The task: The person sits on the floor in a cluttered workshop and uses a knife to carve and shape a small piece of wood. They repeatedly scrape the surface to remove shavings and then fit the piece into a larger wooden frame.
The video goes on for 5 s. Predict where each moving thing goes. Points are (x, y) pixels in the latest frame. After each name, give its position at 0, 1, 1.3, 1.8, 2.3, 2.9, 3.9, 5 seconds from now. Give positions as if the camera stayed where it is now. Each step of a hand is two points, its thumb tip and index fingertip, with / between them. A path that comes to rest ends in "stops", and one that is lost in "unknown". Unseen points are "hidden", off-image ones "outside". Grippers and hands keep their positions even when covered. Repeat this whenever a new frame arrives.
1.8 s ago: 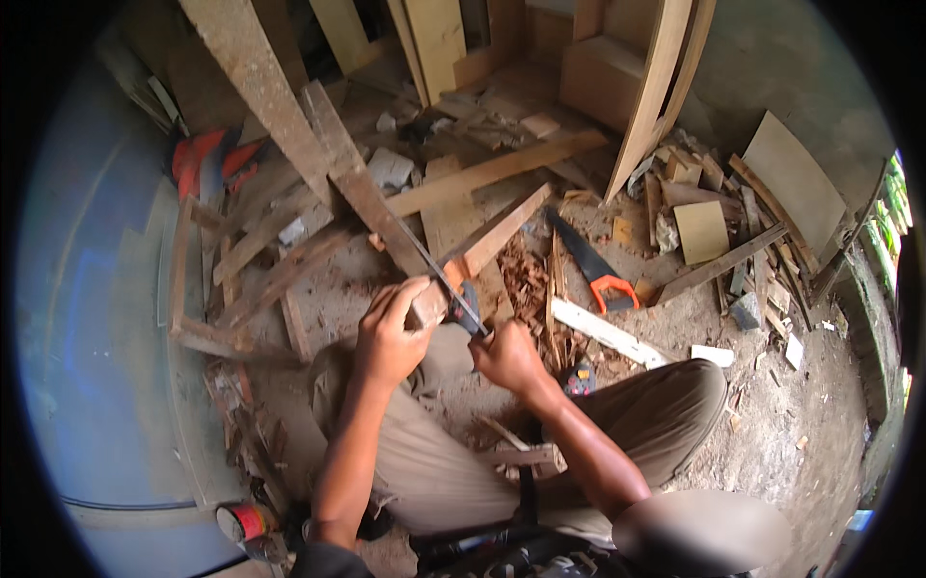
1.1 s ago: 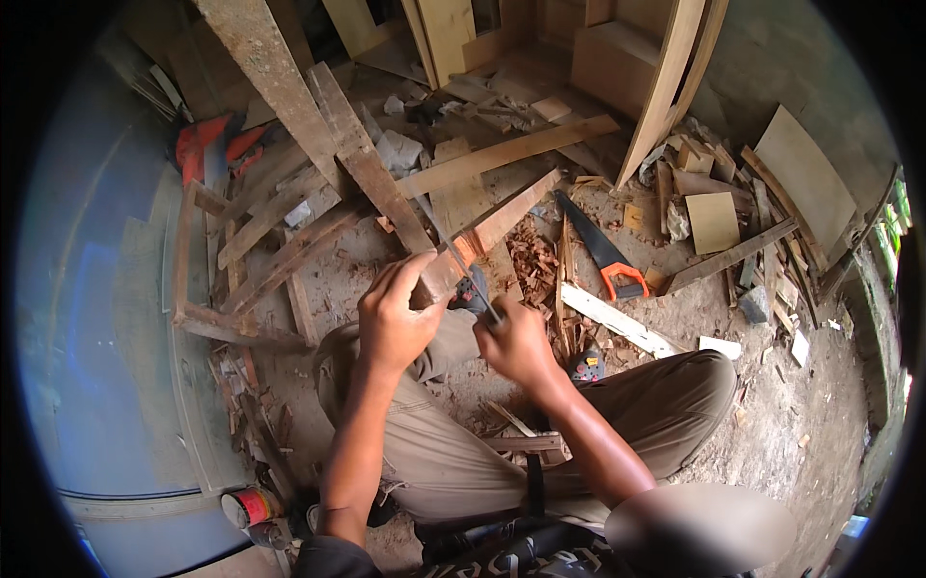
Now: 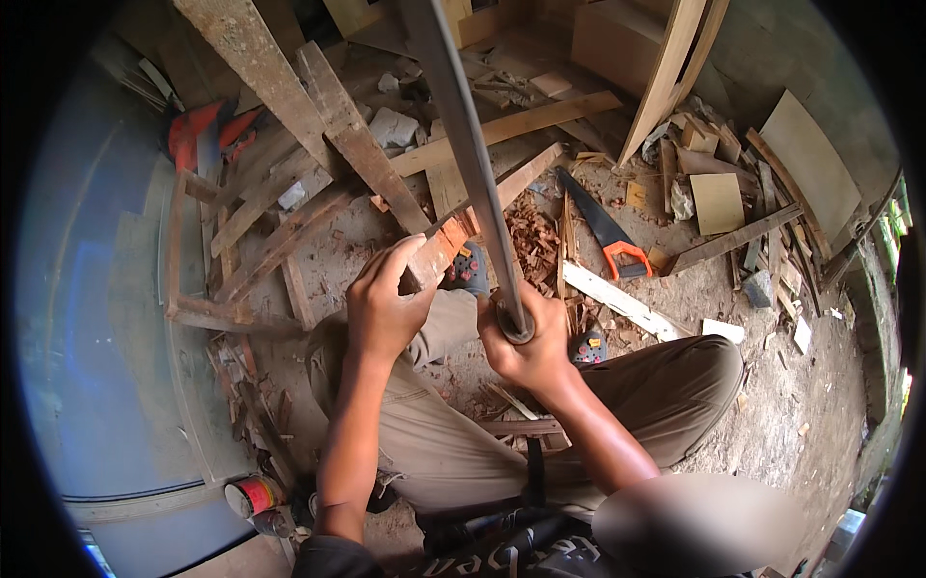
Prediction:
long machete with wooden handle: (475, 166) (439, 236) (441, 254) (409, 241) (428, 238) (407, 238) (433, 243) (378, 279)
notched wooden beam: (477, 214) (492, 206) (498, 211) (495, 211) (502, 212) (496, 214) (508, 210) (499, 222)
left hand: (429, 275)/(419, 241) (431, 284)/(422, 249) (431, 286)/(423, 252) (429, 277)/(422, 242) (432, 288)/(430, 253) (429, 292)/(426, 256) (436, 288)/(430, 251) (440, 304)/(438, 268)

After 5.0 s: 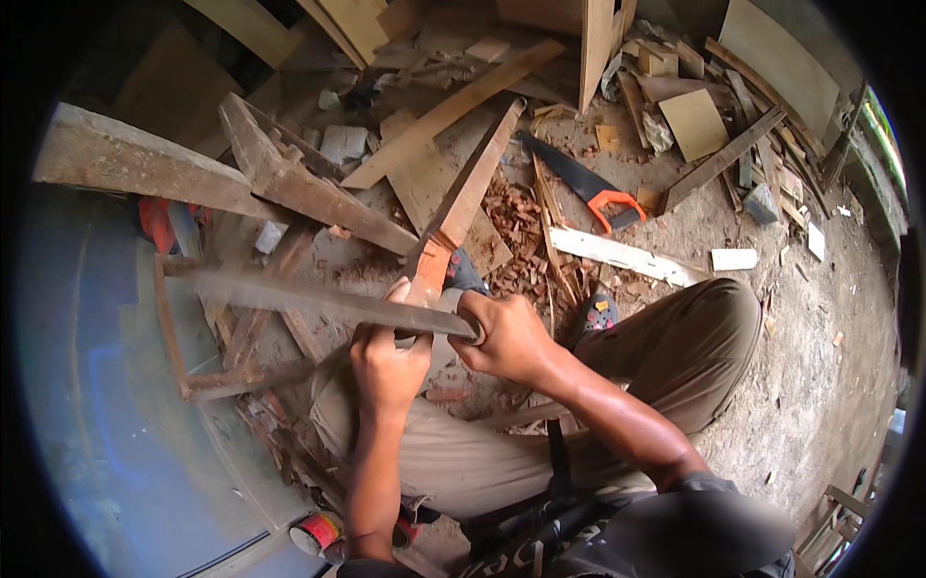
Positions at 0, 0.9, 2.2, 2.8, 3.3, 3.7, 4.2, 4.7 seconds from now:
long machete with wooden handle: (354, 308) (416, 248) (419, 254) (457, 223) (504, 240) (497, 231) (462, 223) (505, 233)
notched wooden beam: (457, 214) (462, 203) (465, 204) (438, 203) (454, 207) (462, 222) (455, 221) (480, 225)
left hand: (421, 316)/(405, 283) (422, 310)/(408, 276) (426, 327)/(410, 290) (400, 289)/(377, 272) (435, 303)/(402, 273) (414, 288)/(442, 286) (409, 287)/(430, 286) (461, 321)/(446, 286)
right hand: (460, 330)/(470, 320) (484, 303)/(495, 293) (485, 304)/(500, 297) (481, 291)/(496, 296) (485, 273)/(467, 284) (479, 279)/(464, 286) (494, 295)/(507, 293) (498, 298)/(488, 290)

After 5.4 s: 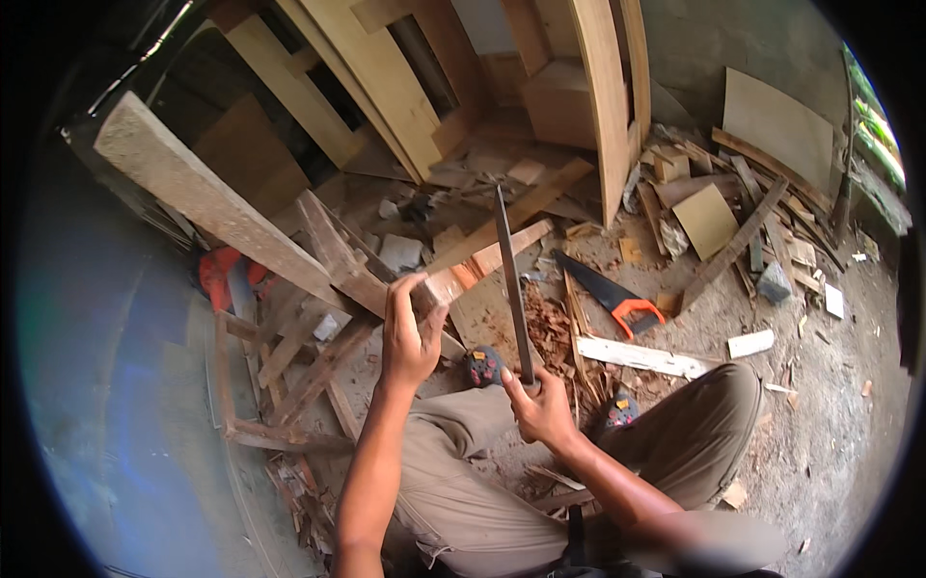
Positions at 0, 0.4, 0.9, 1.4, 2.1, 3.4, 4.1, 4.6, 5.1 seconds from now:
long machete with wooden handle: (514, 293) (506, 282) (434, 250) (412, 275) (438, 278) (439, 279) (646, 247) (429, 277) (438, 268)
notched wooden beam: (485, 262) (462, 247) (457, 253) (434, 275) (448, 272) (437, 280) (449, 276) stops
left hand: (446, 304)/(421, 276) (404, 237)/(379, 221) (365, 242)/(369, 248) (328, 285)/(352, 276) (349, 274)/(365, 274) (353, 281)/(371, 282) (363, 280)/(381, 281) (358, 288)/(379, 288) (354, 289)/(368, 290)
right hand: (502, 375)/(507, 380) (492, 375)/(500, 386) (459, 316)/(456, 349) (448, 330)/(452, 366) (465, 332)/(462, 354) (467, 340)/(465, 380) (520, 334)/(479, 363) (461, 338)/(473, 370) (470, 322)/(476, 358)

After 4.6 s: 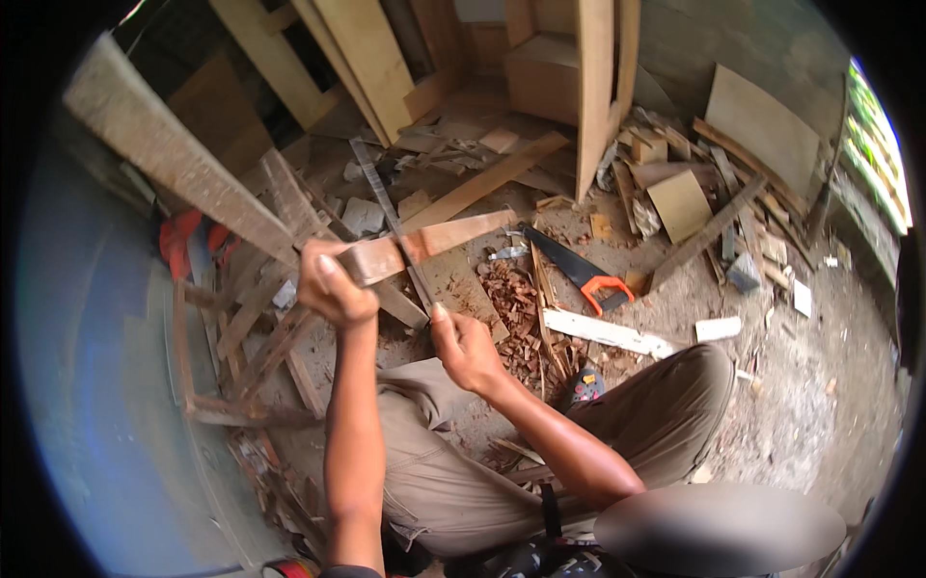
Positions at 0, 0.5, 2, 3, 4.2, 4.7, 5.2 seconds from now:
long machete with wooden handle: (401, 238) (411, 228) (409, 246) (505, 157) (455, 170) (432, 222) (417, 258)
notched wooden beam: (430, 241) (425, 237) (419, 242) (411, 243) (422, 243) (438, 238) (433, 246)
left hand: (325, 247)/(347, 248) (321, 249)/(334, 250) (340, 254)/(356, 255) (329, 248)/(345, 252) (340, 261)/(352, 262) (359, 255)/(366, 258) (356, 271)/(361, 270)
right hand: (434, 305)/(444, 340) (444, 288)/(448, 326) (451, 304)/(458, 355) (506, 271)/(472, 323) (459, 302)/(458, 338) (462, 321)/(462, 332) (456, 313)/(458, 345)

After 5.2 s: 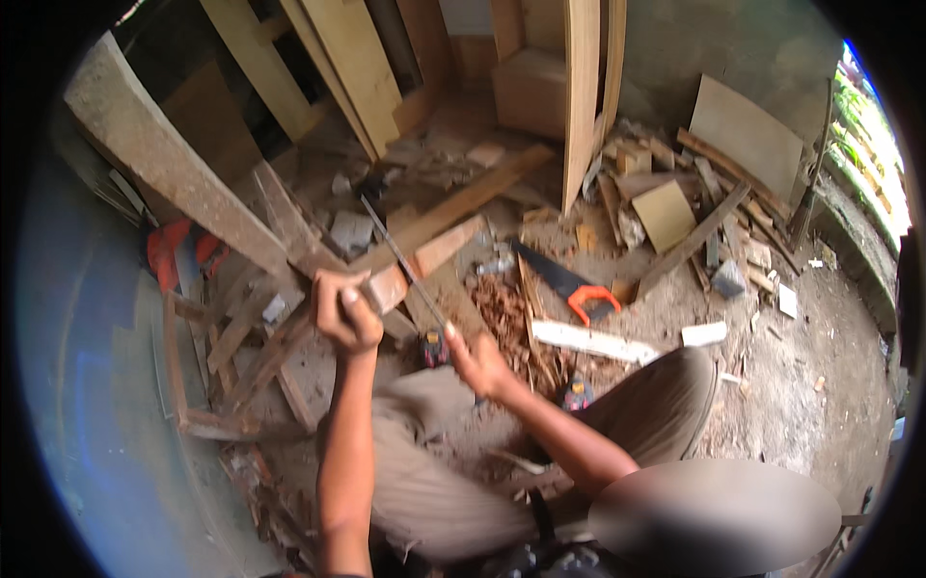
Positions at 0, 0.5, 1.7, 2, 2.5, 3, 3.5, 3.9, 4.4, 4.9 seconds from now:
long machete with wooden handle: (409, 272) (394, 257) (496, 324) (480, 318) (478, 310) (520, 355) (514, 336) (522, 341) (522, 341) hidden
notched wooden beam: (427, 260) (413, 257) (406, 304) (421, 310) (462, 332) (432, 321) (472, 340) (453, 395) (370, 359) (134, 350)
left hand: (353, 284)/(356, 283) (331, 281)/(342, 280) (304, 352)/(317, 351) (342, 369)/(363, 362) (436, 394)/(461, 391) (384, 383)/(429, 375) (473, 427)/(474, 413) (416, 514)/(425, 492) (304, 491)/(305, 454) (91, 493)/(76, 417)
right hand: (448, 325)/(449, 356) (430, 330)/(444, 368) (481, 356)/(487, 374) (465, 353)/(466, 375) (457, 361)/(471, 353) (521, 386)/(538, 379) (502, 317)/(471, 339) (470, 325)/(452, 331) (455, 316)/(410, 246) (125, 394)/(149, 286)

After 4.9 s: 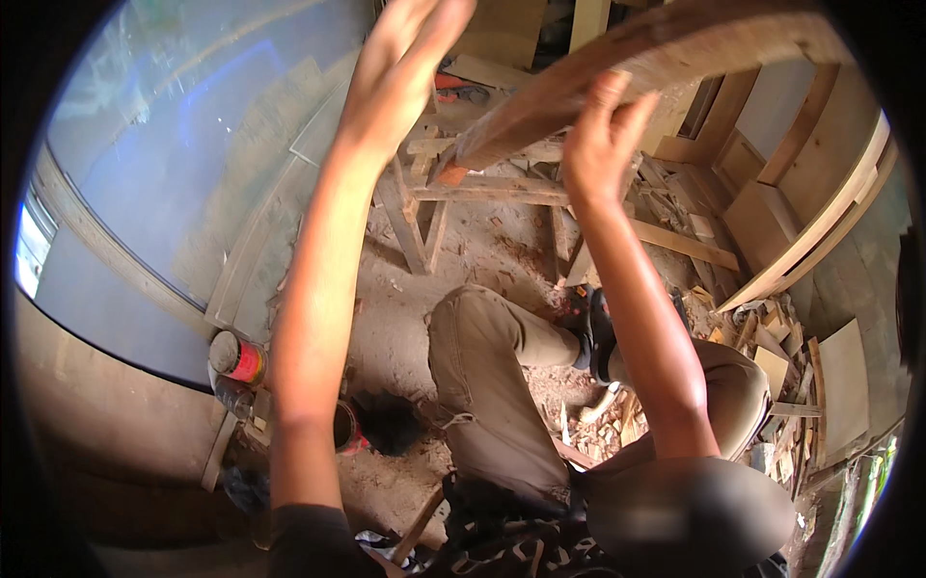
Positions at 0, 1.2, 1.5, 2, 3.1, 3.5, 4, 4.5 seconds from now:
notched wooden beam: (608, 72) (318, 92) (336, 83) (317, 81) (294, 110) (322, 92) (319, 85) (312, 86)
left hand: (461, 20)/(448, 2) (337, 95)/(315, 89) (351, 79)/(325, 72) (366, 79)/(343, 70) (331, 122)/(341, 113) (363, 112)/(365, 119) (364, 109)/(367, 113) (367, 108)/(359, 107)
right hand: (606, 76)/(645, 73) (447, 175)/(447, 176) (452, 189)/(461, 184) (415, 201)/(416, 160) (400, 205)/(410, 170) (447, 194)/(456, 181) (452, 170)/(465, 177) (412, 162)/(422, 175)

